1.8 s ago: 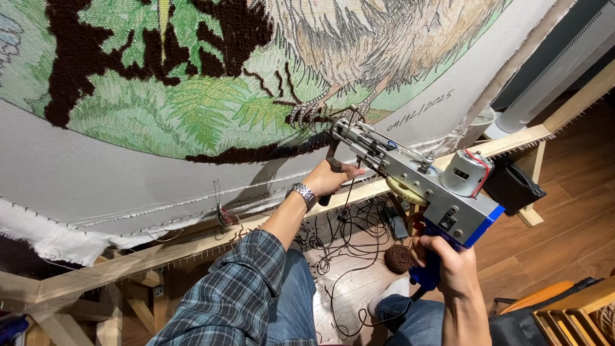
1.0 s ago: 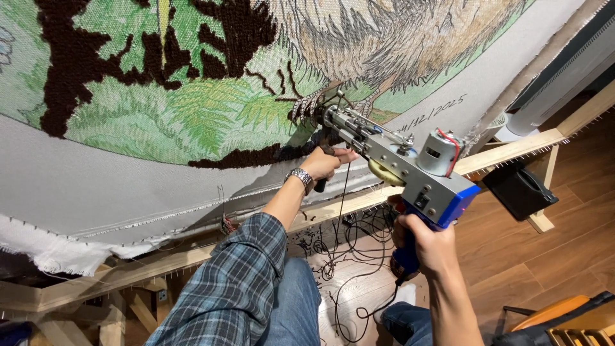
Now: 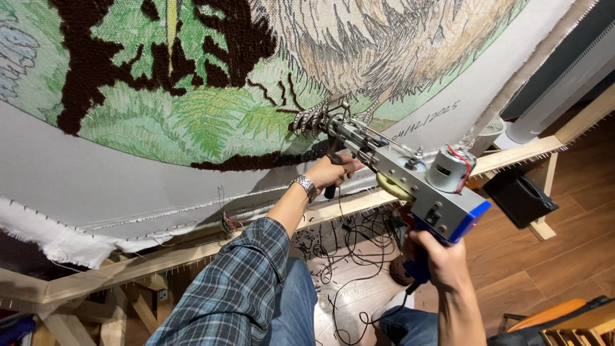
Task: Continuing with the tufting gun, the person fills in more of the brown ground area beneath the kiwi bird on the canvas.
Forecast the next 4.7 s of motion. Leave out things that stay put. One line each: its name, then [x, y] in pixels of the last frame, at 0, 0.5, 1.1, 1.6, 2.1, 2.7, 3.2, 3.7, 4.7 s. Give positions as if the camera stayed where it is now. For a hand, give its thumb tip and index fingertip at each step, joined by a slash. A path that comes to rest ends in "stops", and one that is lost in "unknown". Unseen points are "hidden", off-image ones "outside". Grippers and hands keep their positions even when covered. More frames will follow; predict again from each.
silver and blue tufting gun: [421, 186] [452, 200] [443, 199] [434, 194] [406, 179] [405, 176] [426, 200] [452, 212] [416, 186]
left hand: [361, 165]/[360, 164] [380, 169]/[380, 173] [372, 172]/[368, 171] [365, 173]/[366, 173] [357, 160]/[353, 158] [357, 154]/[351, 148] [363, 166]/[353, 153] [383, 180]/[380, 185] [361, 169]/[353, 167]
right hand: [414, 233]/[417, 229] [444, 254]/[441, 246] [435, 250]/[438, 255] [426, 245]/[426, 241] [399, 223]/[400, 232] [401, 222]/[406, 224] [417, 244]/[426, 228] [440, 254]/[442, 240] [409, 228]/[413, 236]

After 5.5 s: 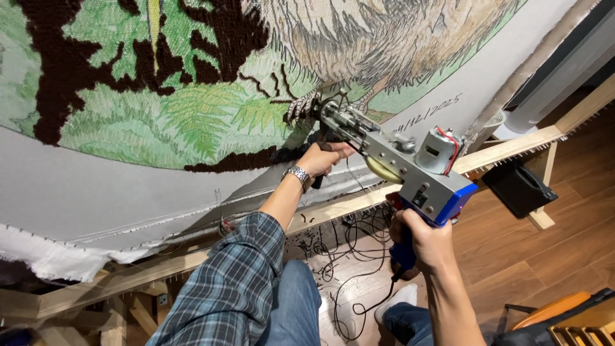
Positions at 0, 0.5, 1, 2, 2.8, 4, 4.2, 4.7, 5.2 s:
silver and blue tufting gun: [406, 170] [441, 197] [454, 204] [459, 212] [454, 212] [448, 216] stops
left hand: [351, 153]/[345, 147] [344, 154]/[347, 157] [318, 116]/[320, 119] [331, 132]/[330, 137] [382, 185]/[379, 184] [371, 194]/[371, 186] [380, 189]/[376, 190] [375, 196]/[367, 199] [374, 198]/[363, 201]
right hand: [394, 215]/[398, 216] [432, 242]/[433, 235] [443, 249]/[438, 231] [450, 260]/[439, 240] [447, 262]/[443, 248] [443, 265]/[435, 250] [442, 266]/[431, 248] [447, 266]/[441, 243] [438, 262]/[439, 247]

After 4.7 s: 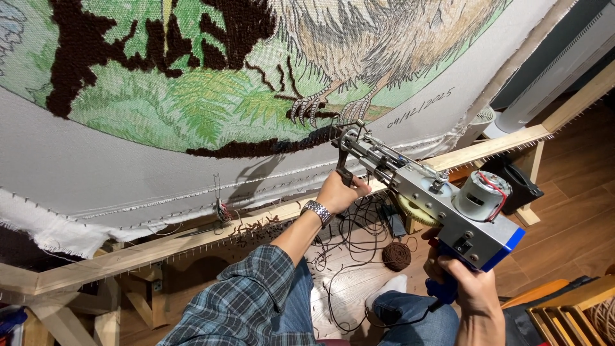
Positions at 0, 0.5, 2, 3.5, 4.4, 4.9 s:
silver and blue tufting gun: [447, 209] [445, 209] [414, 207] [396, 196] [378, 161] [378, 161]
left hand: [372, 190]/[364, 192] [371, 191]/[360, 193] [350, 168]/[329, 182] [345, 166]/[344, 182] [323, 143]/[326, 158] [322, 141]/[326, 156]
right hand: [441, 258]/[435, 236] [432, 254]/[433, 240] [406, 256]/[414, 246] [421, 263]/[432, 257] [409, 218]/[419, 207] [409, 214]/[416, 198]

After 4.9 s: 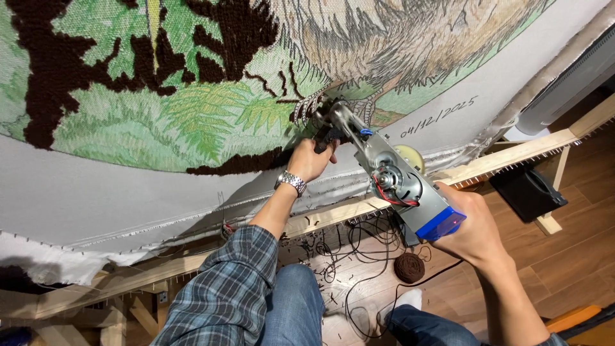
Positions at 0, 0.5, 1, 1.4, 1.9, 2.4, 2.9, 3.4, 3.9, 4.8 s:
silver and blue tufting gun: [389, 171] [392, 179] [472, 217] [487, 223] [514, 228] [503, 232] [499, 233] [501, 234] [491, 238] [489, 234]
left hand: [330, 149]/[334, 165] [344, 148]/[345, 161] [394, 184]/[389, 208] [401, 195]/[396, 193] [322, 117]/[318, 115] [322, 120]/[318, 119] [324, 110]/[323, 108] [328, 125]/[331, 127] [365, 173]/[375, 182] [388, 212]/[368, 215]
right hand: [423, 228]/[431, 211] [429, 233]/[425, 187] [474, 266]/[480, 243] [492, 277]/[491, 260] [502, 283]/[511, 271] [496, 289]/[496, 275] [495, 290]/[492, 272] [498, 293]/[499, 271] [485, 293]/[481, 271] [484, 292]/[467, 262]

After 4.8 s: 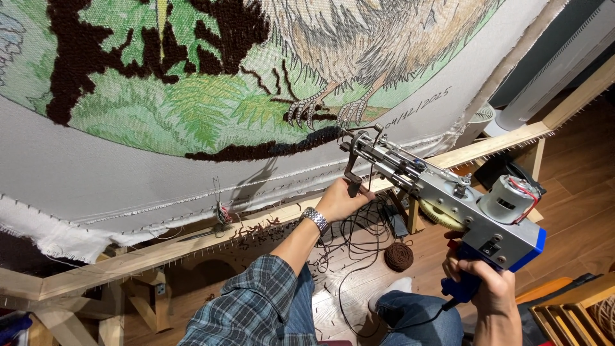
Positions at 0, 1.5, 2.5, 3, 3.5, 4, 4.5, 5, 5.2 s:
silver and blue tufting gun: [467, 211] [430, 198] [397, 181] [399, 180] [429, 203] [470, 225] [483, 225] [473, 225] [463, 223]
left hand: [376, 196]/[357, 199] [361, 169]/[354, 164] [350, 158]/[344, 148] [351, 149]/[343, 146] [370, 171]/[369, 173] [388, 191]/[382, 190] [339, 117]/[341, 121] [384, 200]/[381, 175] [386, 189]/[373, 181]
right hand: [463, 263]/[448, 239] [418, 238]/[423, 241] [390, 227]/[400, 225] [397, 222]/[404, 212] [421, 251]/[426, 245] [456, 271]/[451, 250] [468, 274]/[460, 254] [464, 278]/[457, 255] [455, 276]/[454, 269]

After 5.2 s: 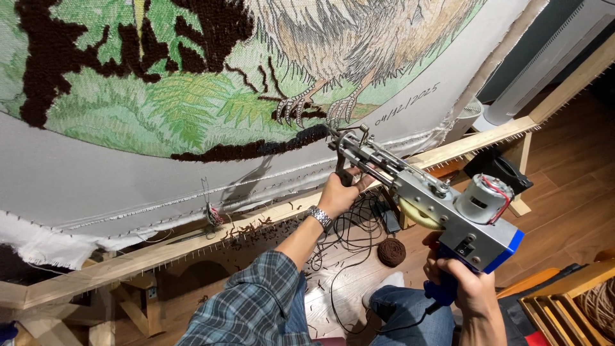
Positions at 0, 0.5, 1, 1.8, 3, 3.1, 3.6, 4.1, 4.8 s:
silver and blue tufting gun: [447, 210] [454, 210] [440, 201] [419, 181] [394, 163] [399, 167] [436, 187] [462, 188] [444, 189]
left hand: [373, 179]/[362, 172] [371, 176]/[366, 180] [371, 175]/[366, 179] [358, 161]/[349, 157] [347, 144]/[336, 137] [347, 144]/[339, 140] [371, 156]/[366, 154] [318, 99]/[319, 105] [360, 170]/[365, 154]
right hand: [440, 260]/[439, 253] [445, 262]/[439, 248] [432, 252]/[423, 233] [410, 227]/[404, 216] [379, 199]/[394, 200] [376, 204]/[393, 203] [425, 231]/[429, 221] [445, 232]/[443, 217] [434, 236]/[427, 221]

